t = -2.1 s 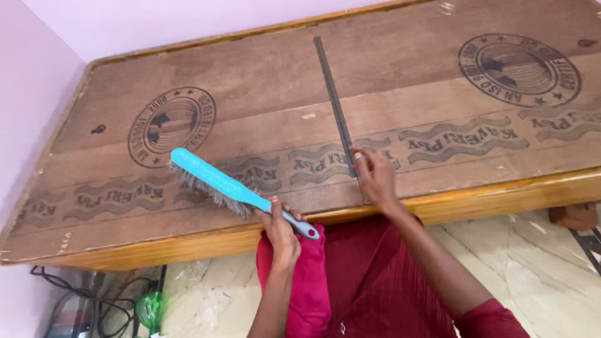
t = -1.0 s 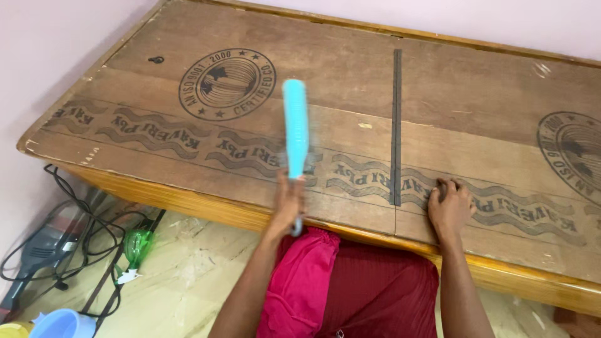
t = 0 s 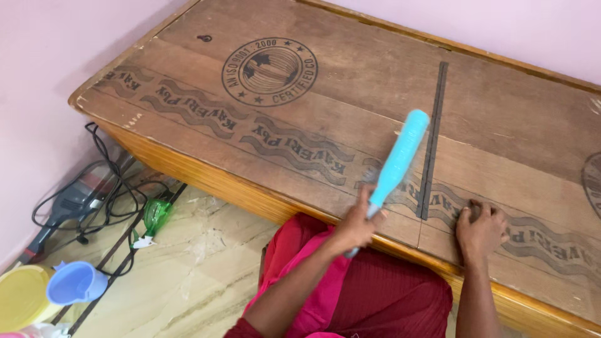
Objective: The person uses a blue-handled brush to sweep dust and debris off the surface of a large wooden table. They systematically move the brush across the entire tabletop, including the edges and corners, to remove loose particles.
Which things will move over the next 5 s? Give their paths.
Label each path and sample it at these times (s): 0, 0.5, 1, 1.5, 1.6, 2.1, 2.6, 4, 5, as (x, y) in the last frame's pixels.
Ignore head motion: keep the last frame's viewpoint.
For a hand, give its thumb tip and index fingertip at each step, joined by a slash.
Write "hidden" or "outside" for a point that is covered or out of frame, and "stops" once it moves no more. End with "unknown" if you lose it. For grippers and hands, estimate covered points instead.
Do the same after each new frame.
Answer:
blue hand brush with grey bristles: (391, 176) (195, 148) (418, 201) (224, 131) (295, 134) (366, 146) (296, 102) (336, 75) (318, 119)
left hand: (378, 211)/(369, 187) (227, 178)/(203, 163) (383, 231)/(380, 211) (247, 164)/(222, 144) (301, 167)/(281, 144) (320, 160)/(320, 154) (297, 133)/(298, 119) (326, 93)/(320, 91) (295, 150)/(287, 140)
right hand: (466, 210)/(475, 203) (464, 207)/(474, 199) (463, 214)/(472, 206) (459, 218)/(469, 212) (460, 220)/(470, 214) (462, 222)/(471, 215) (461, 222)/(472, 214) (457, 221)/(466, 216) (459, 216)/(471, 211)

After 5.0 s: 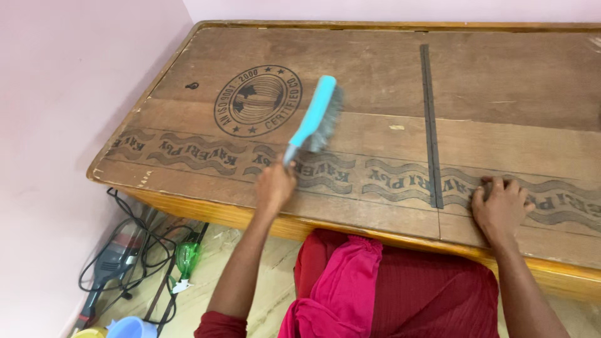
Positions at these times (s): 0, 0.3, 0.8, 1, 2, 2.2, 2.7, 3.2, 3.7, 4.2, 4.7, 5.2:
blue hand brush with grey bristles: (308, 130) (206, 139) (402, 161) (293, 145) (228, 179) (199, 187) (394, 183) (476, 243) (437, 218) outside (366, 189) outside
left hand: (292, 166)/(283, 157) (222, 169)/(200, 157) (358, 202)/(352, 179) (276, 195)/(264, 180) (235, 237)/(216, 214) (220, 244)/(196, 226) (395, 263)/(351, 220) (359, 181)/(344, 156) (360, 188)/(350, 170) (359, 189)/(351, 171) (360, 190)/(348, 170) (365, 130)/(348, 112)
right hand: (479, 190)/(491, 182) (476, 190)/(487, 184) (479, 193)/(490, 185) (478, 193)/(491, 186) (479, 192)/(487, 187) (476, 189)/(482, 184) (386, 235)/(376, 231) (521, 306)/(497, 311) (445, 269)/(438, 277) outside (402, 225)/(399, 235) outside/(596, 221)

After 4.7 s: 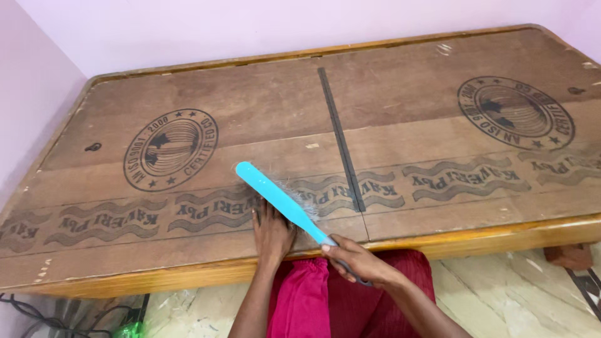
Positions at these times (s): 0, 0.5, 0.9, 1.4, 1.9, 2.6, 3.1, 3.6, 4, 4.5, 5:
blue hand brush with grey bristles: (295, 214) (497, 168) (315, 152) (335, 114) (336, 100) (281, 117) (382, 88) (360, 90) (348, 92) (228, 125) (340, 117)
left hand: (292, 215)/(277, 198) (285, 154)/(265, 139) (281, 140)/(271, 128) (274, 133)/(276, 133) (272, 131)/(275, 132) (269, 132)/(269, 133) (271, 133)/(271, 132) (269, 132)/(267, 128) (301, 133)/(301, 128) (267, 126)/(264, 124) (320, 145)/(321, 136)
right hand: (335, 242)/(335, 251) (487, 187)/(478, 195) (349, 170)/(344, 182) (343, 137)/(341, 144) (355, 127)/(359, 121) (318, 143)/(316, 122) (380, 124)/(393, 110) (370, 122)/(380, 110) (362, 132)/(371, 118) (365, 116)/(360, 113) (384, 120)/(378, 119)

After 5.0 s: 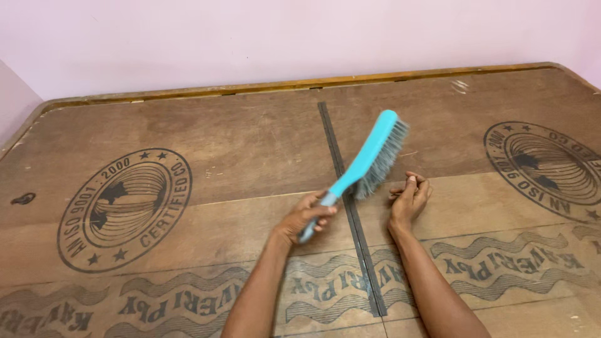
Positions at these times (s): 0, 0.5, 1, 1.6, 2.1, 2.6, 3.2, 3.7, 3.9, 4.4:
blue hand brush with grey bristles: (359, 171) (184, 157) (325, 149) (301, 146) (204, 154) (349, 156) (184, 122) (386, 123) (403, 123) (95, 204)
left hand: (332, 209)/(331, 192) (239, 177)/(201, 173) (304, 184)/(302, 169) (303, 183)/(286, 165) (232, 184)/(211, 175) (339, 192)/(326, 169) (210, 142)/(190, 130) (374, 138)/(364, 125) (387, 135)/(380, 128) (126, 230)/(95, 213)
right hand: (415, 177)/(406, 174) (406, 174)/(401, 172) (410, 174)/(404, 173) (407, 175)/(401, 175) (404, 175)/(398, 175) (404, 173)/(398, 173) (403, 173)/(395, 173) (396, 175)/(390, 177) (397, 176)/(391, 178) (391, 187)/(386, 187)

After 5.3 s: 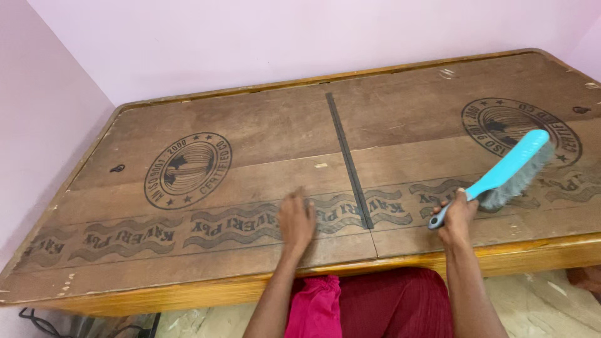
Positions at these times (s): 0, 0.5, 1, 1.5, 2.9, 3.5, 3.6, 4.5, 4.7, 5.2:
blue hand brush with grey bristles: (496, 178) (269, 168) (415, 119) (279, 124) (373, 115) (517, 159) (508, 167) outside (419, 207) (282, 202)
left hand: (318, 203)/(305, 186) (294, 210)/(283, 198) (295, 202)/(285, 190) (295, 199)/(286, 187) (267, 150)/(259, 143) (289, 193)/(278, 180) (291, 198)/(280, 185) (310, 220)/(303, 204) (345, 232)/(342, 220) (310, 226)/(305, 222)
right hand: (450, 189)/(449, 194) (300, 178)/(297, 189) (386, 140)/(397, 141) (298, 141)/(300, 134) (380, 138)/(387, 137) (495, 192)/(516, 184) (486, 202)/(507, 195) (587, 252)/outside (434, 248)/(442, 236) (426, 195)/(424, 191)

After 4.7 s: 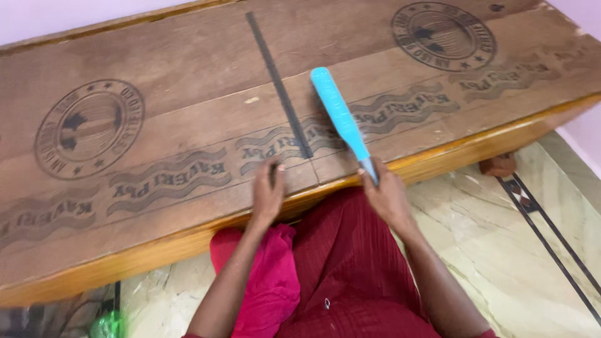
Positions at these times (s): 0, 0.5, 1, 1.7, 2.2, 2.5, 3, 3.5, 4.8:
blue hand brush with grey bristles: (347, 130) (205, 148) (194, 157) (329, 121) (47, 188) (292, 131) (114, 230) (310, 160) (86, 213)
left hand: (279, 168)/(275, 156) (241, 168)/(236, 164) (189, 182)/(198, 184) (313, 141)/(313, 141) (93, 191)/(82, 194) (283, 153)/(281, 148) (111, 259)/(118, 260) (307, 189)/(304, 184) (111, 232)/(112, 243)
right hand: (363, 167)/(371, 155) (356, 117)/(355, 113) (374, 108)/(372, 104) (364, 113)/(364, 110) (362, 111)/(360, 108) (366, 115)/(363, 112) (366, 109)/(364, 108) (368, 113)/(364, 110) (362, 116)/(358, 114)

